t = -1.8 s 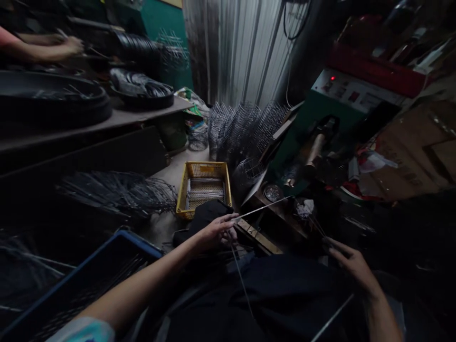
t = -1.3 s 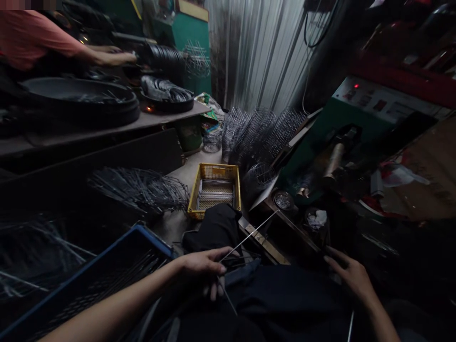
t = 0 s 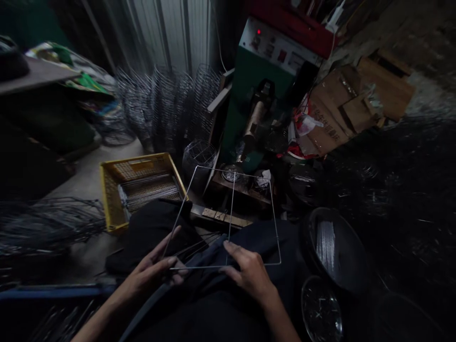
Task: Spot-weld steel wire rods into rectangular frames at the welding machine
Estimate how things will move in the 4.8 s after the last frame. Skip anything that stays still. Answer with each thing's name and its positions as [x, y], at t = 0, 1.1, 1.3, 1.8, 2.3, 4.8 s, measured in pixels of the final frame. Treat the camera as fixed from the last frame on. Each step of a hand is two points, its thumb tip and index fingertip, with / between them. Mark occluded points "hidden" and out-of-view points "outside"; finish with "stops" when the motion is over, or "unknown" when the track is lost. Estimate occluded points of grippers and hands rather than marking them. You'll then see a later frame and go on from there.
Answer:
rectangular wire frame: [228, 219] [232, 208] [232, 207] [233, 206] [232, 207] [231, 143]
straight steel rod: [232, 213] [235, 203] [235, 203] [236, 201] [237, 203] [236, 142]
left hand: [180, 256]/[175, 232] [179, 249]/[177, 225] [180, 249]/[177, 223] [182, 244]/[178, 221] [190, 252]/[181, 221] unknown
right hand: [223, 271]/[222, 242] [227, 262]/[225, 235] [227, 262]/[225, 234] [229, 260]/[226, 232] [232, 261]/[230, 230] [245, 170]/[247, 158]

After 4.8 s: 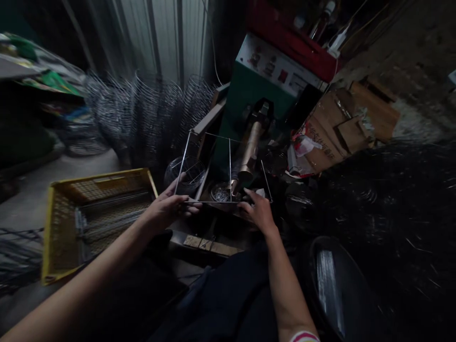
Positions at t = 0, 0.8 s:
right hand: [239, 204]/[242, 189] [245, 194]/[250, 184]

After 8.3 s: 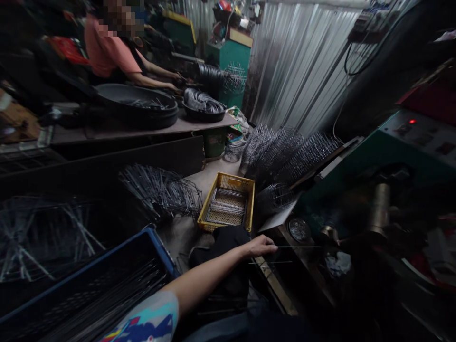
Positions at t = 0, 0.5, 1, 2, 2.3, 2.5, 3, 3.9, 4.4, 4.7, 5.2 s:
rectangular wire frame: [289, 254] [294, 256] [307, 258] [323, 257] [323, 254] [323, 255] [327, 255] [332, 248] [330, 245] [333, 245] [349, 246]
short wire pins: hidden hidden hidden [324, 261] [324, 259] [324, 260] [332, 260] [340, 251] [339, 246] [340, 245] [348, 252]
left hand: [279, 250]/[272, 255] [280, 251]/[273, 258] [284, 255]/[276, 264] [294, 264]/[288, 268] [293, 261]/[290, 265] [294, 262]/[290, 267] [300, 261]/[295, 267] [309, 253]/[303, 260] [310, 249]/[303, 255] [314, 249]/[306, 256] [321, 249]/[315, 255]

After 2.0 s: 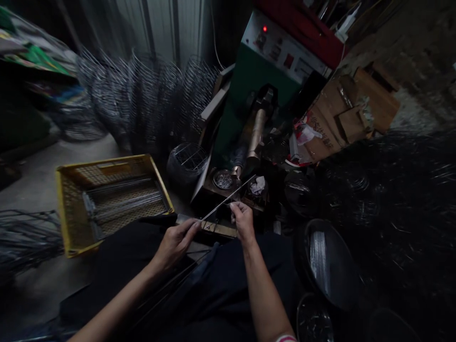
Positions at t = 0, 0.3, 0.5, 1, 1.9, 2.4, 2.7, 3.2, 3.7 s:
rectangular wire frame: [228, 199] [228, 197] [229, 197] [232, 195] [232, 188] [231, 186] [232, 186] [244, 178] [239, 178]
short wire pins: [231, 201] [232, 199] [231, 200] [236, 197] [240, 186] [238, 182] [239, 181] [246, 183] hidden
left hand: [200, 225]/[201, 230] [201, 223]/[203, 226] [202, 222]/[203, 227] [207, 217]/[207, 224] [212, 206]/[211, 215] [212, 202]/[211, 210] [214, 201]/[211, 210] [222, 196]/[221, 203] [221, 194]/[218, 202]
right hand: [232, 204]/[231, 209] [232, 201]/[231, 207] [233, 201]/[232, 207] [237, 196]/[236, 201] [241, 187]/[240, 192] [240, 184]/[240, 186] [240, 183]/[238, 186] [248, 182]/[251, 188] [247, 179]/[248, 185]

